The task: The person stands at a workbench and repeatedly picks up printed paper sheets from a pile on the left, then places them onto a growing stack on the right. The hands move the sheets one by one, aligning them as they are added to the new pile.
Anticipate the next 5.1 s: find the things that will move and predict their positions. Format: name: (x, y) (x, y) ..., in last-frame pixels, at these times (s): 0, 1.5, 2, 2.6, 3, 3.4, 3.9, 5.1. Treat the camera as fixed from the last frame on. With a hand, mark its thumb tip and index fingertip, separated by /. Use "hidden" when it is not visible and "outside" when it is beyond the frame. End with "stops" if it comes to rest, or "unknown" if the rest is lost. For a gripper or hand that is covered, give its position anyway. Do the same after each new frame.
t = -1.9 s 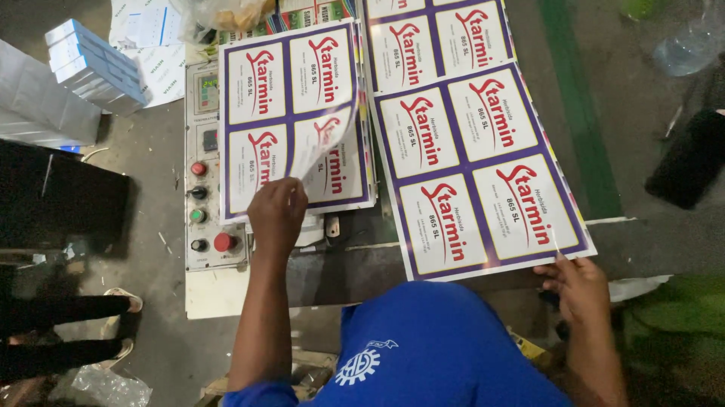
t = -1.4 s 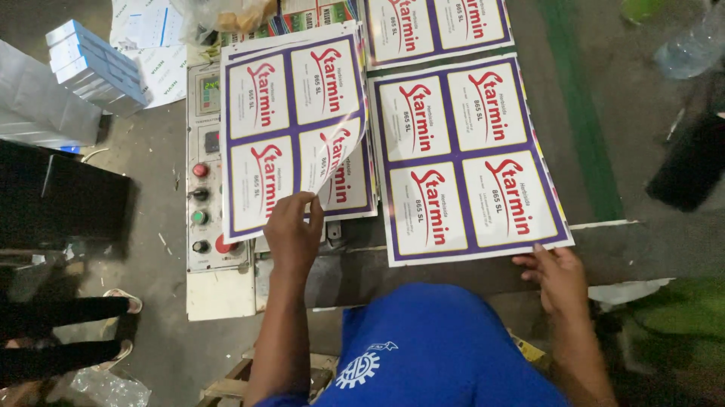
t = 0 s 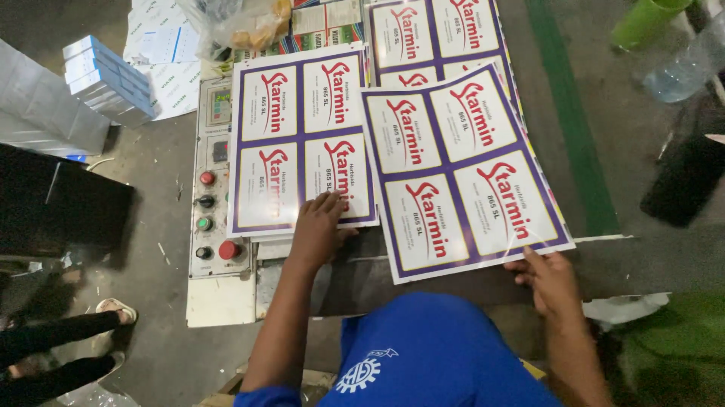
Starmin label sheet: (453, 170) (444, 32) (444, 32) (444, 32) (444, 32) (444, 32) (444, 32) hidden
Starmin label sheet: (301, 138) (336, 173) (384, 179) (473, 176) (468, 177) (454, 151) (447, 23) (447, 23)
Starmin label sheet: hidden (278, 110) (278, 110) (304, 133) (299, 118) (318, 145) (377, 164) (481, 168)
Starmin label sheet: hidden hidden hidden hidden hidden hidden (277, 98) (302, 138)
left hand: (354, 230)/(344, 202) (404, 243)/(403, 238) (385, 225)/(381, 214) (335, 217)/(333, 213) (311, 195)/(307, 193) (330, 210)/(328, 207) (418, 247)/(416, 240) (306, 192)/(303, 191)
right hand: (527, 249)/(523, 241) (467, 249)/(459, 239) (480, 247)/(474, 243) (562, 262)/(558, 253) (554, 268)/(550, 260) (524, 232)/(520, 227) (453, 254)/(442, 244) (557, 266)/(552, 258)

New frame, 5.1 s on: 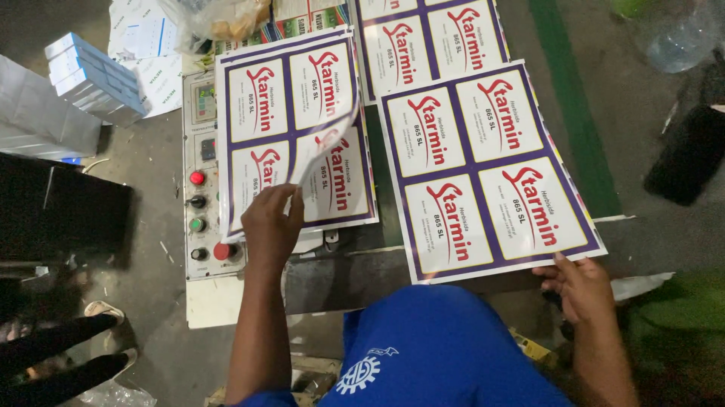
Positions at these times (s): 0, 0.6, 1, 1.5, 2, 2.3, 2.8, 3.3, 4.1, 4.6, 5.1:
Starmin label sheet: (472, 167) (450, 142) (422, 20) (422, 20) (422, 20) (422, 20) (422, 20) (422, 20) hidden hidden hidden
Starmin label sheet: (291, 136) (295, 154) (303, 171) (362, 179) (455, 162) (469, 163) (449, 148) (432, 23) stops
Starmin label sheet: hidden hidden (256, 103) (256, 103) (256, 103) (291, 133) (293, 148) (280, 137) (426, 156) (471, 162) (454, 144)
Starmin label sheet: hidden hidden hidden hidden hidden hidden hidden (359, 161) (303, 145) (299, 130) (298, 134)
left hand: (298, 191)/(296, 190) (320, 207)/(317, 203) (373, 232)/(371, 226) (405, 242)/(401, 228) (347, 230)/(339, 212) (313, 200)/(308, 200) (302, 198)/(299, 197) (333, 213)/(331, 204) (377, 249)/(364, 219) (344, 233)/(329, 201) (317, 209)/(313, 204)
right hand: (558, 255)/(553, 247) (517, 219)/(513, 212) (484, 232)/(477, 221) (468, 236)/(462, 233) (555, 241)/(549, 235) (565, 250)/(559, 245) (529, 234)/(523, 228) (495, 229)/(489, 219) (516, 233)/(509, 227) (557, 248)/(553, 243) (524, 224)/(520, 218)

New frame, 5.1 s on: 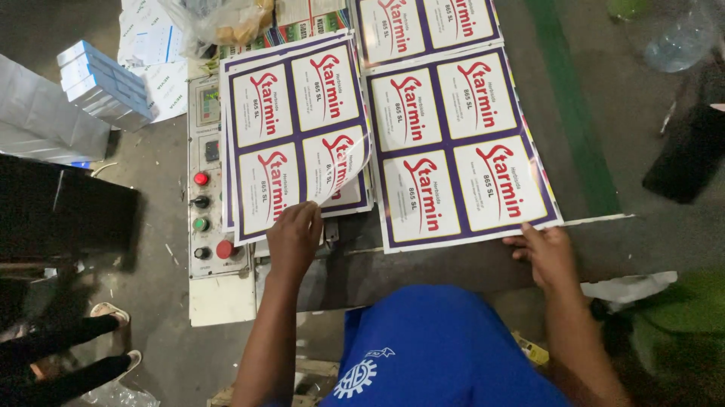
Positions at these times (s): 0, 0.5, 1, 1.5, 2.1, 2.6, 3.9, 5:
Starmin label sheet: (447, 145) (396, 45) (396, 45) (396, 45) (396, 45) (396, 45) hidden hidden
Starmin label sheet: (298, 137) (332, 168) (383, 167) (456, 164) (437, 166) (409, 29) stops
Starmin label sheet: hidden (252, 119) (252, 119) (252, 119) (265, 130) (260, 123) (461, 161) (423, 37)
Starmin label sheet: hidden hidden hidden hidden hidden hidden (283, 126) (317, 161)
left hand: (317, 211)/(314, 206) (396, 240)/(394, 231) (365, 217)/(364, 208) (335, 215)/(330, 199) (292, 184)/(286, 185) (311, 201)/(309, 202) (326, 214)/(325, 209) (341, 224)/(339, 216)
right hand: (525, 225)/(522, 218) (468, 236)/(460, 227) (484, 233)/(479, 229) (557, 246)/(554, 239) (532, 250)/(528, 244) (517, 227)/(512, 218) (560, 244)/(555, 237) (522, 223)/(522, 211)

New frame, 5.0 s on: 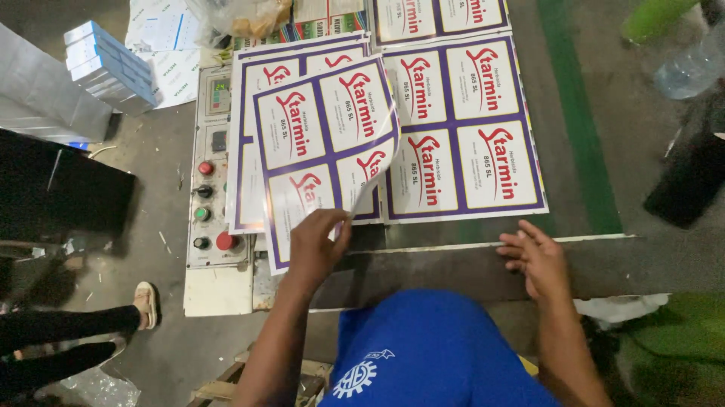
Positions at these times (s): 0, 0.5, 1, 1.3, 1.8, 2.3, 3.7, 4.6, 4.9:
Starmin label sheet: (331, 158) (374, 177) (450, 165) (469, 168) (460, 167) outside stops
Starmin label sheet: (266, 77) (266, 77) (266, 77) (300, 130) (299, 131) (289, 121) (471, 177) (411, 15) (411, 15)
Starmin label sheet: hidden hidden hidden hidden hidden (348, 163) (307, 128) (309, 132) (347, 164)
left hand: (346, 223)/(346, 215) (439, 261)/(440, 249) (353, 228)/(345, 203) (340, 215)/(338, 211) (310, 191)/(304, 189) (306, 194)/(302, 191) (334, 207)/(332, 206) (338, 203)/(336, 198) (412, 242)/(410, 237)
right hand: (523, 233)/(523, 221) (457, 248)/(450, 243) (546, 252)/(542, 246) (565, 264)/(560, 255) (530, 262)/(526, 257) (517, 227)/(517, 216) (564, 262)/(560, 257) (530, 215)/(523, 212) (465, 240)/(457, 230)

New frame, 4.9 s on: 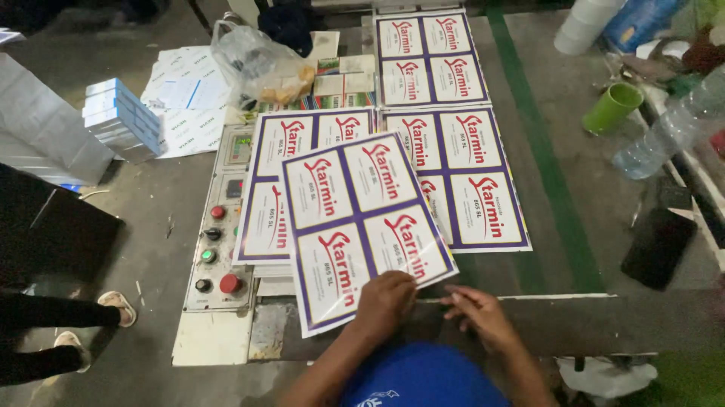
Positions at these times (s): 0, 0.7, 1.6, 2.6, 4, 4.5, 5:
Starmin label sheet: (359, 217) (453, 227) (457, 220) (442, 102) stops
Starmin label sheet: (283, 145) (283, 145) (325, 177) (371, 231) (453, 211) (439, 120) (439, 120)
Starmin label sheet: hidden hidden hidden (294, 163) (328, 188) (372, 215) (430, 222)
left hand: (413, 292)/(412, 287) (347, 273)/(341, 248) (308, 233)/(302, 234) (434, 316)/(431, 305) (348, 256)/(346, 255) (420, 299)/(417, 294) (377, 269)/(376, 259)
right hand: (459, 296)/(450, 287) (532, 309)/(528, 302) (524, 303)/(520, 297) (446, 299)/(439, 298) (513, 290)/(511, 285) (458, 310)/(447, 297) (504, 303)/(499, 299)

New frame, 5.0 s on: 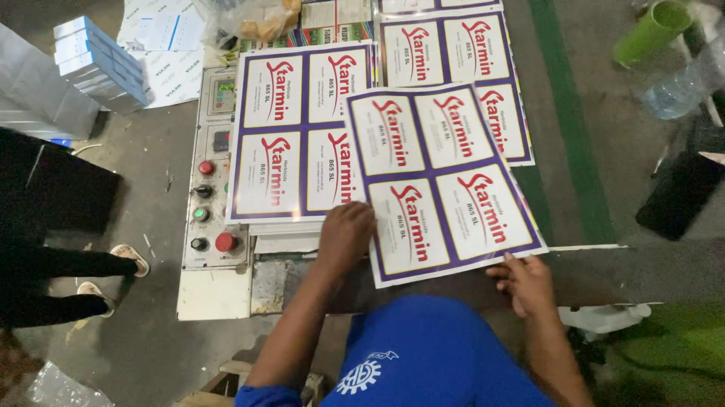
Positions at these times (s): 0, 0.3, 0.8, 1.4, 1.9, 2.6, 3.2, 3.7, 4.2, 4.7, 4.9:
Starmin label sheet: (432, 174) (468, 183) (466, 198) (459, 161) (452, 118) (459, 47) stops
Starmin label sheet: (304, 128) (304, 128) (245, 141) (313, 138) (310, 145) (377, 181) (478, 187) (470, 178) (426, 135) stops
Starmin label sheet: hidden hidden hidden hidden hidden (267, 110) (303, 133) (301, 136) (299, 135) (382, 175) (421, 176)
left hand: (375, 225)/(374, 215) (340, 223)/(335, 204) (326, 198)/(318, 204) (312, 201)/(308, 198) (311, 206)/(307, 201) (431, 263)/(428, 243) (342, 221)/(336, 213) (317, 198)/(309, 200) (351, 218)/(349, 212) (419, 250)/(414, 237) (369, 233)/(358, 203)
right hand: (508, 256)/(503, 252) (546, 272)/(543, 264) (548, 281)/(543, 273) (525, 241)/(520, 237) (504, 191)/(498, 188) (444, 243)/(438, 240) (546, 266)/(547, 261) (516, 240)/(516, 235) (501, 238)/(493, 231) (470, 237)/(467, 231) (515, 244)/(514, 235)

